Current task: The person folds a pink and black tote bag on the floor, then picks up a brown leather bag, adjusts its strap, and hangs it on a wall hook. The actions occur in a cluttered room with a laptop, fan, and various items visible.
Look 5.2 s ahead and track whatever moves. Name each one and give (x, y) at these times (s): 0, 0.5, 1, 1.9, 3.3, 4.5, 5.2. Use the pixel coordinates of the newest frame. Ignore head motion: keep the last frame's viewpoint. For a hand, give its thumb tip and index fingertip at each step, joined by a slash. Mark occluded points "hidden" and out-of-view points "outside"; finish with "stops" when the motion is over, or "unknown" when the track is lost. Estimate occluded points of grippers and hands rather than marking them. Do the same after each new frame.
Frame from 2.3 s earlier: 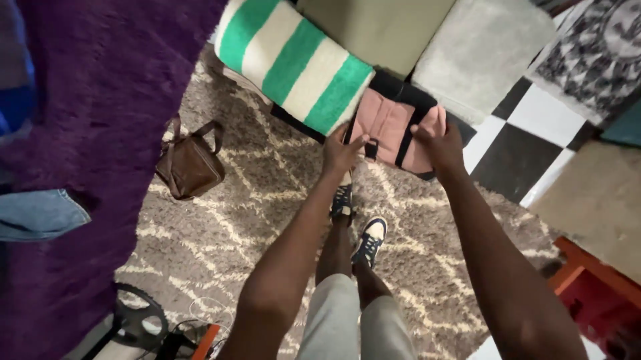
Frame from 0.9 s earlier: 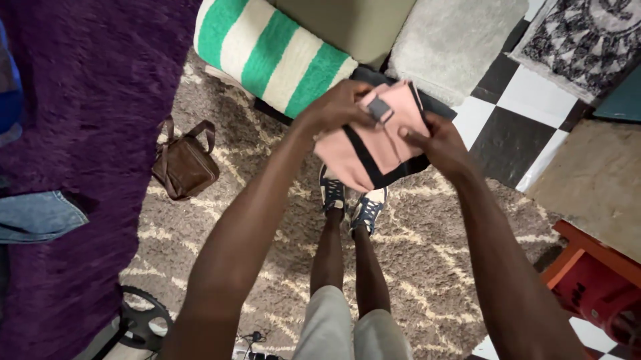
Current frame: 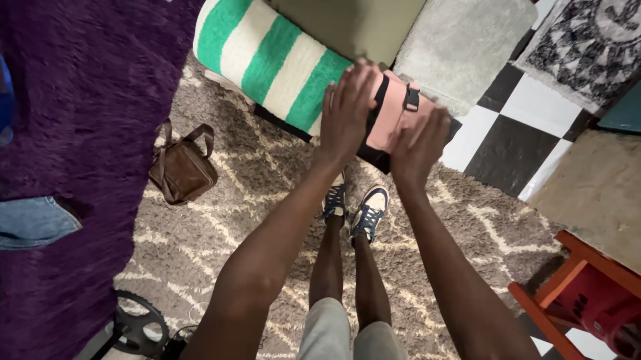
pink and black tote bag: (395, 118) (386, 115) (383, 111) (379, 122) stops
brown leather shoulder bag: (183, 172) (183, 172) (183, 172) (183, 172) (204, 168) (250, 336) outside
left hand: (374, 103)/(368, 68) (372, 108)/(363, 77) (371, 117)/(360, 87) (255, 191)/(264, 177) (205, 200)/(203, 193) (121, 328)/(164, 319) outside
right hand: (408, 122)/(435, 107) (381, 118)/(409, 96) (381, 118)/(408, 94) (307, 164)/(289, 159) (219, 181)/(228, 188) outside/(276, 356) outside

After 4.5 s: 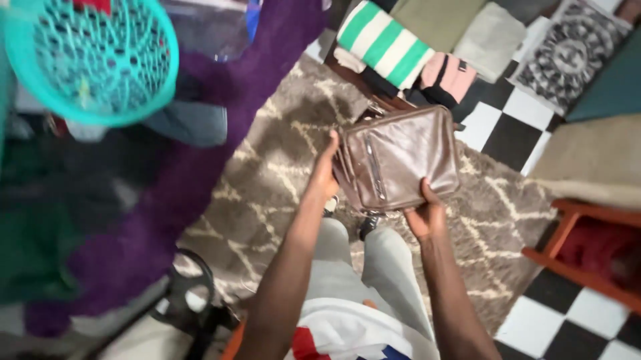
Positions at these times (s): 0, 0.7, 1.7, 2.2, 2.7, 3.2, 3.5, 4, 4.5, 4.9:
brown leather shoulder bag: (399, 158) (494, 283) outside outside outside outside outside outside outside outside
left hand: (333, 135)/(350, 141) (463, 231)/(468, 238) outside outside outside outside outside outside outside outside
right hand: (426, 178)/(415, 170) (502, 328)/(496, 303) outside outside outside outside outside outside outside outside

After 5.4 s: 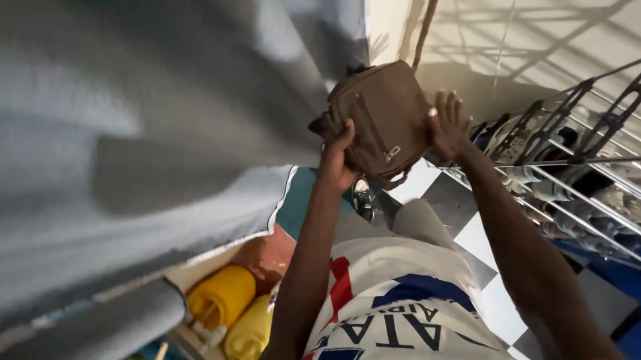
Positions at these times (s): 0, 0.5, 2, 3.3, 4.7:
brown leather shoulder bag: (380, 118) (387, 103) (394, 108) (445, 160) outside
left hand: (346, 125)/(354, 112) (354, 106)/(363, 94) (364, 104)/(370, 92) (459, 185)/(460, 180) outside
right hand: (426, 114)/(440, 88) (432, 77)/(446, 47) (382, 112)/(384, 74) (419, 204)/(448, 168) outside

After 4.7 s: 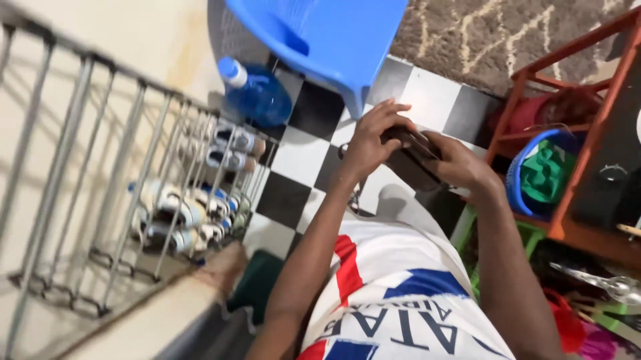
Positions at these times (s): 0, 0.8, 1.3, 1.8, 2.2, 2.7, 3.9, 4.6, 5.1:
brown leather shoulder bag: (413, 158) (575, 1) outside outside outside outside outside outside outside
left hand: (402, 146)/(409, 129) (569, 5)/outside outside outside outside outside outside outside outside
right hand: (424, 166)/(415, 145) (591, 2)/outside outside outside outside outside outside outside outside

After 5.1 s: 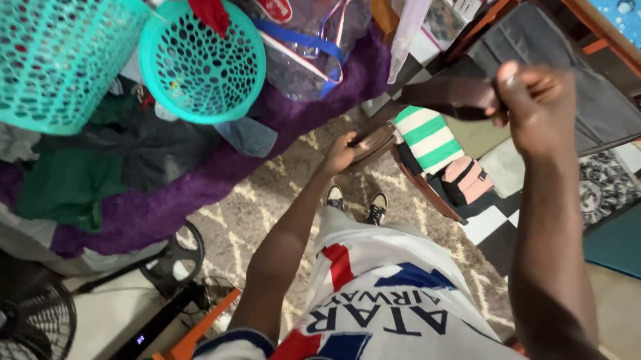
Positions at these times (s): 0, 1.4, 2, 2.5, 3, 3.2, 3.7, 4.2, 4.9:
brown leather shoulder bag: (372, 145) (376, 131) (378, 132) (387, 133) (385, 141) (387, 142) (387, 146) (389, 130) (411, 96)
left hand: (366, 144)/(365, 136) (368, 138)/(371, 116) (372, 135)/(380, 113) (367, 134)/(371, 100) (376, 113)/(367, 108) (377, 111)/(369, 108) (376, 114)/(371, 110) (389, 121)/(395, 94) (395, 87)/(407, 69)
right hand: (506, 67)/(492, 107) (401, 127)/(399, 113) (388, 121)/(390, 125) (407, 106)/(405, 121) (408, 129)/(417, 114) (416, 123)/(420, 111) (415, 122)/(416, 120) (397, 127)/(396, 111) (431, 104)/(433, 90)

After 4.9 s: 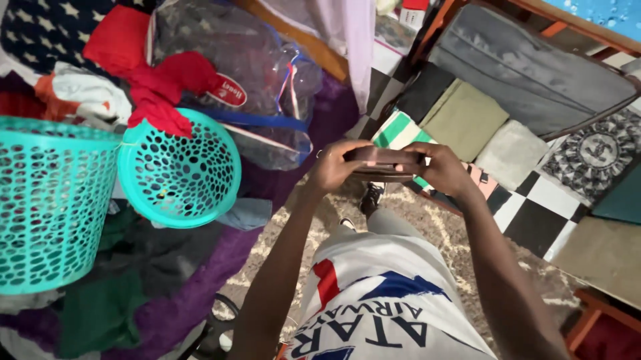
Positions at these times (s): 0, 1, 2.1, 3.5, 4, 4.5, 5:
brown leather shoulder bag: (383, 166) (457, 43) outside outside outside outside outside
left hand: (364, 162)/(369, 142) (450, 20)/outside outside outside outside outside outside
right hand: (404, 169)/(402, 153) (498, 41)/(502, 21) outside outside outside outside outside

